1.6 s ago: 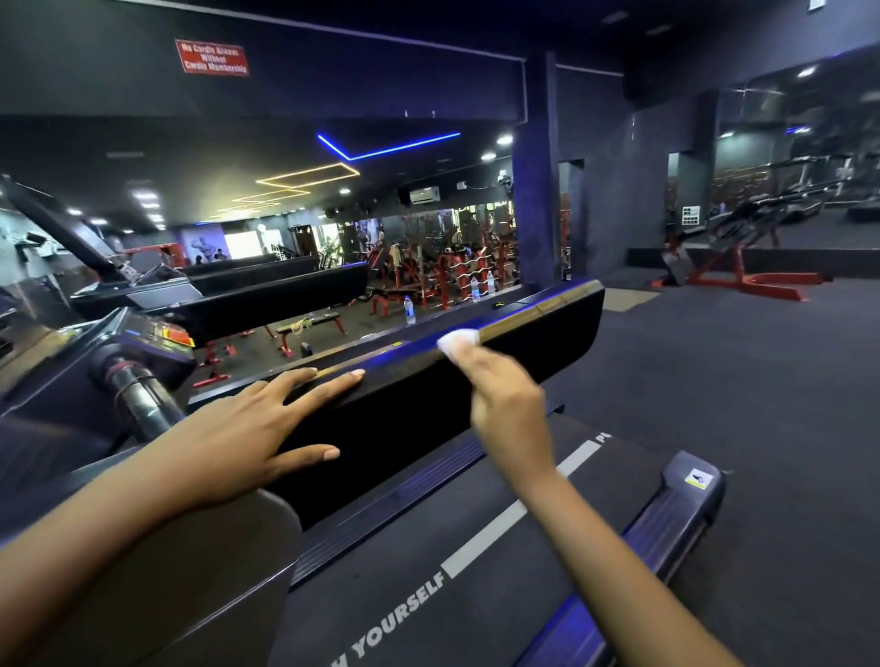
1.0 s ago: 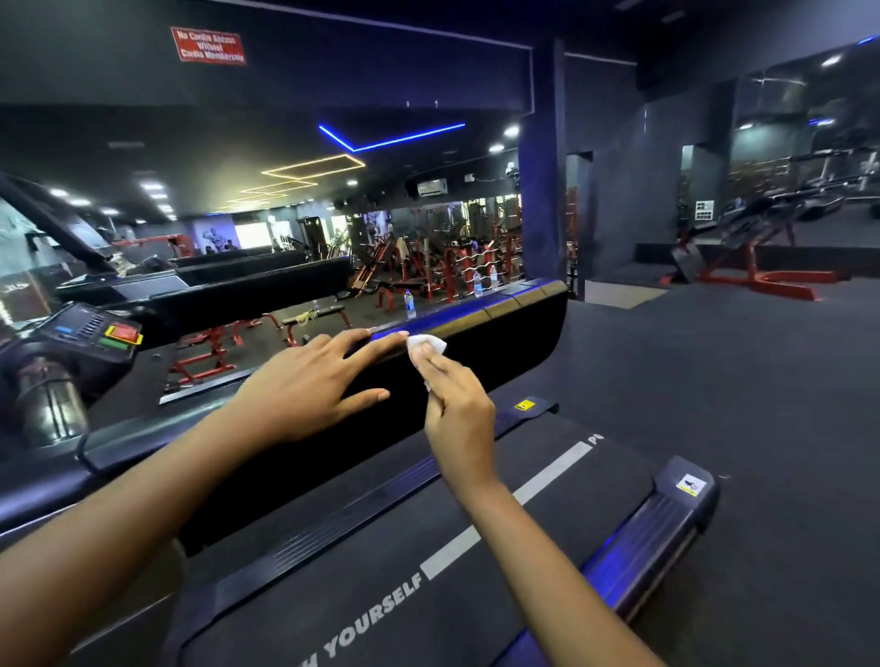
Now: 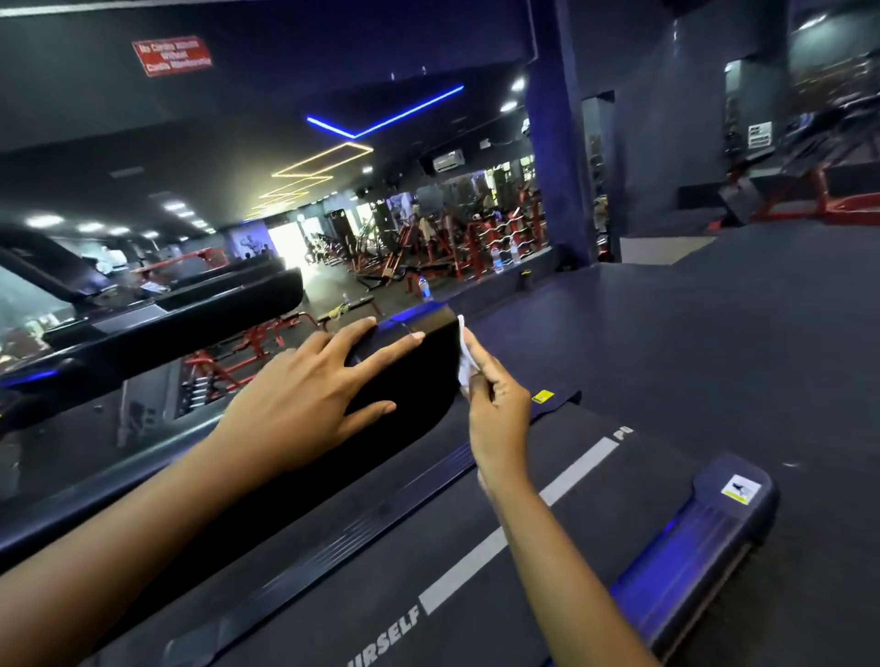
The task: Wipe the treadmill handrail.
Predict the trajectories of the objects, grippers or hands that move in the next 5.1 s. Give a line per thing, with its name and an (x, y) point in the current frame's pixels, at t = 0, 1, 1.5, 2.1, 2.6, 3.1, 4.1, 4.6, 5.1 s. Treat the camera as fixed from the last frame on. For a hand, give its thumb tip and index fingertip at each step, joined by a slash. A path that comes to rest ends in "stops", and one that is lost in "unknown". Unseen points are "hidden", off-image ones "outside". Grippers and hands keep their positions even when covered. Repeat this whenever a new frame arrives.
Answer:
small white wipe: (465, 356) (467, 431) (589, 483) (686, 453) (553, 350) (453, 319) (244, 328) (7, 486) outside
left hand: (393, 401)/(411, 328) (409, 401)/(403, 326) (581, 546)/(557, 493) (628, 490)/(606, 480) (538, 384)/(520, 384) (458, 358)/(441, 369) (257, 341)/(184, 349) (61, 465)/outside (65, 449)/outside
right hand: (469, 374)/(461, 327) (481, 440)/(459, 409) (600, 481)/(580, 468) (692, 445)/(669, 443) (561, 348)/(544, 349) (458, 313)/(445, 321) (243, 322)/(230, 329) (29, 470)/outside outside

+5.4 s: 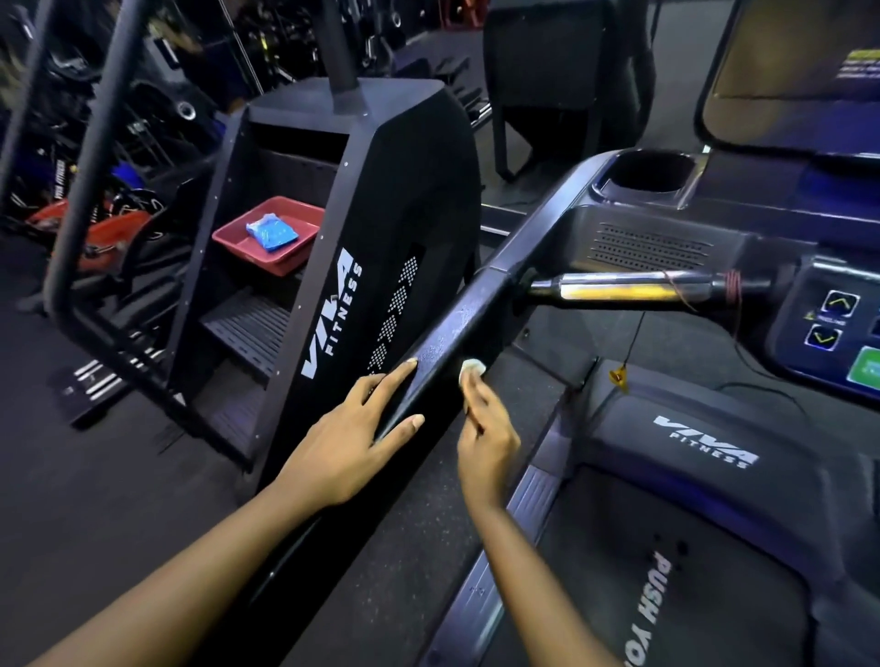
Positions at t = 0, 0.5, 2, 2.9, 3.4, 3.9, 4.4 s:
small white wipe: (472, 369) (502, 328) (447, 401) (426, 462) (469, 349) (444, 422) (404, 493)
left hand: (425, 419)/(416, 351) (424, 422)/(418, 353) (428, 420)/(417, 353) (411, 414)/(403, 356) (372, 456)/(365, 388) stops
right hand: (467, 406)/(469, 371) (497, 360)/(501, 336) (440, 436)/(442, 404) (433, 478)/(430, 443) (471, 370)/(469, 340) (452, 444)/(450, 407) (396, 517)/(400, 484)

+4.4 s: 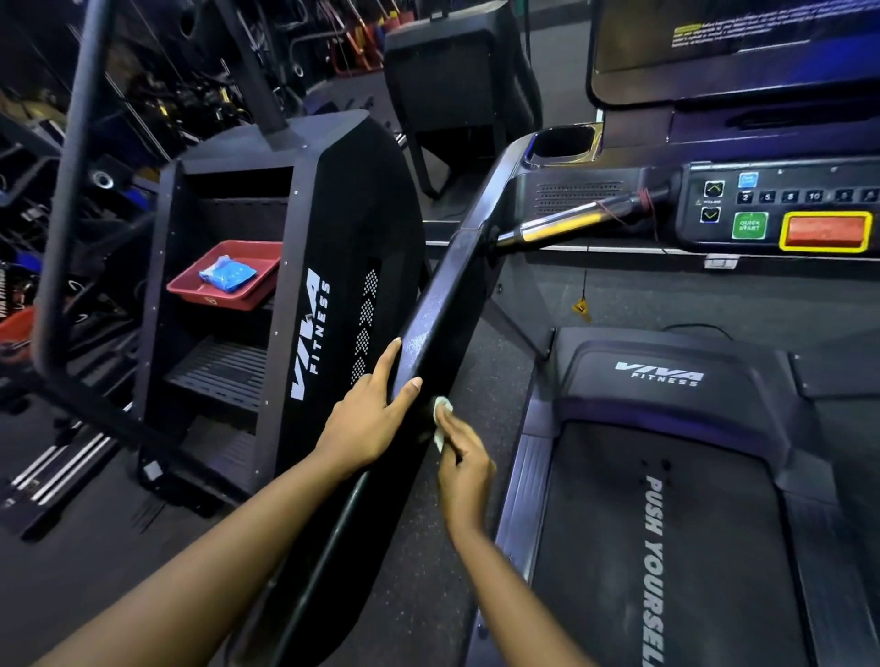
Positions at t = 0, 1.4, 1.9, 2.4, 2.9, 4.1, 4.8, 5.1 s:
small white wipe: (441, 415) (432, 388) (440, 338) (418, 434) (391, 471) (398, 549) (384, 546) (362, 521)
left hand: (416, 376)/(395, 330) (388, 453)/(365, 392) (380, 447)/(364, 390) (370, 468)/(358, 412) (347, 511)/(340, 444) (346, 510)/(339, 447) (343, 511)/(340, 451) (304, 553)/(314, 486)
right hand: (439, 436)/(436, 408) (434, 404)/(431, 375) (447, 362)/(435, 333) (426, 448)/(415, 416) (385, 515)/(383, 480) (405, 550)/(400, 508) (385, 567)/(377, 526) (363, 556)/(358, 513)

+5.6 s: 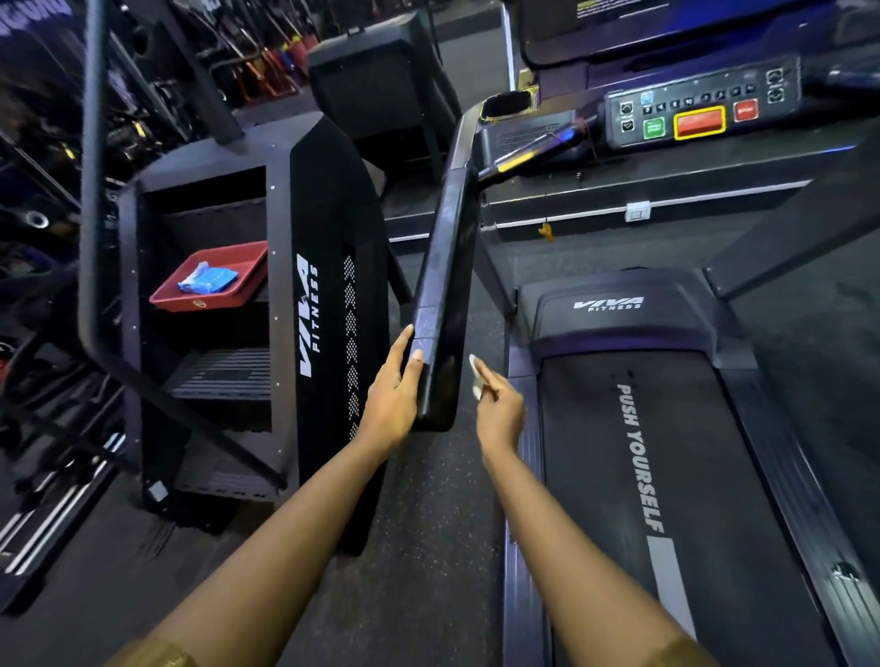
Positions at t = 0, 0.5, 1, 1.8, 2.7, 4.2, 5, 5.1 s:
small white wipe: (476, 374) (459, 418) (438, 436) (467, 359) (425, 288) (453, 397) (680, 358) (731, 343)
left hand: (418, 347)/(410, 321) (416, 347)/(410, 320) (412, 348)/(409, 321) (412, 346)/(408, 321) (394, 338)/(401, 334) (418, 335)/(410, 321) (591, 340)/(599, 302) (641, 330)/(652, 294)
right hand: (478, 390)/(470, 361) (459, 429)/(457, 399) (444, 449)/(440, 412) (480, 376)/(466, 342) (439, 304)/(419, 299) (472, 409)/(440, 381) (709, 366)/(676, 339) (771, 348)/(737, 321)

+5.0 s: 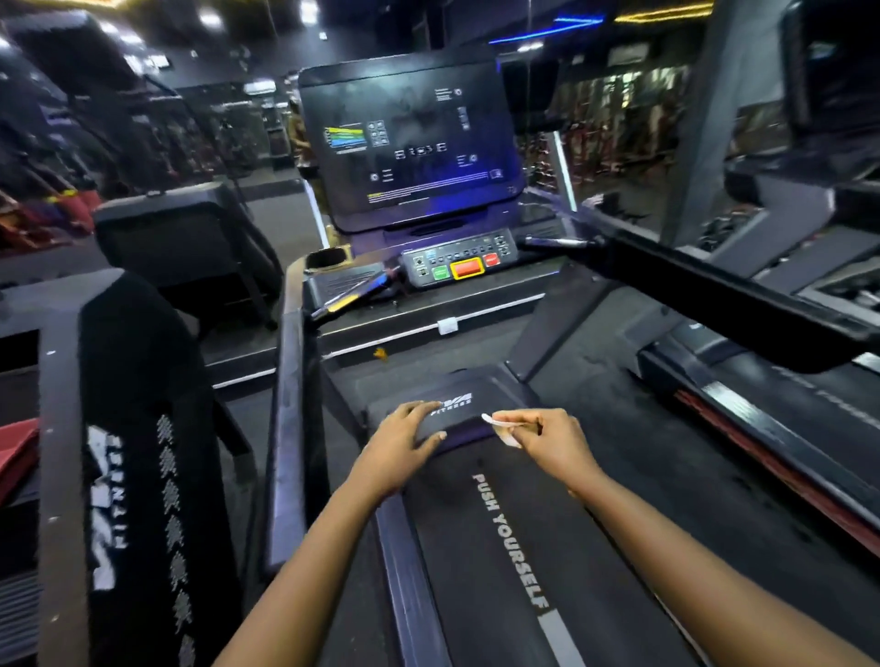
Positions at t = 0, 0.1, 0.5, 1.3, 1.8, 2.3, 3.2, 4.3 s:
small white wipe: (502, 429) (528, 410) (631, 331) (647, 228) (627, 230) (625, 220) (680, 252) (686, 251)
left hand: (440, 433)/(438, 402) (472, 416)/(472, 388) (571, 350)/(575, 331) (601, 249)/(621, 220) (596, 254)/(615, 226) (598, 250)/(617, 222) (630, 260)/(663, 240) (641, 256)/(674, 237)
right hand: (520, 429)/(495, 416) (549, 408)/(526, 394) (647, 328)/(628, 318) (649, 230)/(642, 221) (619, 243)/(624, 229) (627, 226)/(632, 209) (659, 267)/(665, 268) (678, 273)/(688, 253)

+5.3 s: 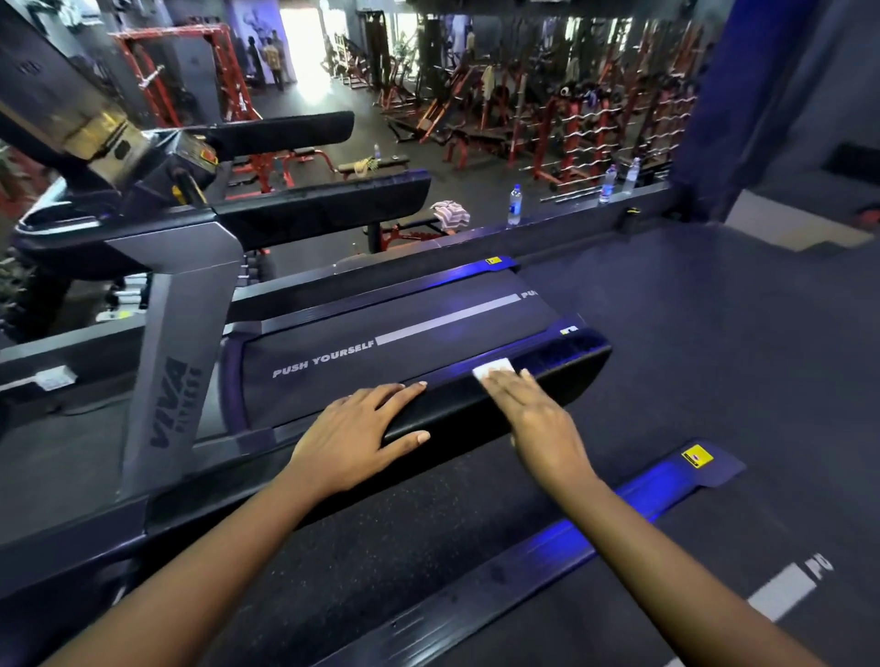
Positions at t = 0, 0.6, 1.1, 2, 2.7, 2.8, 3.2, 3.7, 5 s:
small white wipe: (492, 370) (526, 357) (597, 332) (605, 367) (613, 350) (603, 356) (532, 420) (537, 424) (513, 396)
left hand: (425, 429)/(427, 371) (488, 403)/(494, 345) (533, 400)/(541, 347) (531, 399)/(541, 349) (529, 399)/(540, 349) (530, 399)/(540, 349) (525, 402)/(536, 356) (462, 433)/(478, 379) (470, 429)/(481, 372)
right hand: (530, 414)/(495, 376) (563, 398)/(526, 364) (624, 362)/(599, 326) (602, 389)/(611, 357) (604, 377)/(610, 351) (582, 391)/(590, 364) (557, 437)/(551, 409) (532, 454)/(537, 424) (504, 429)/(503, 401)

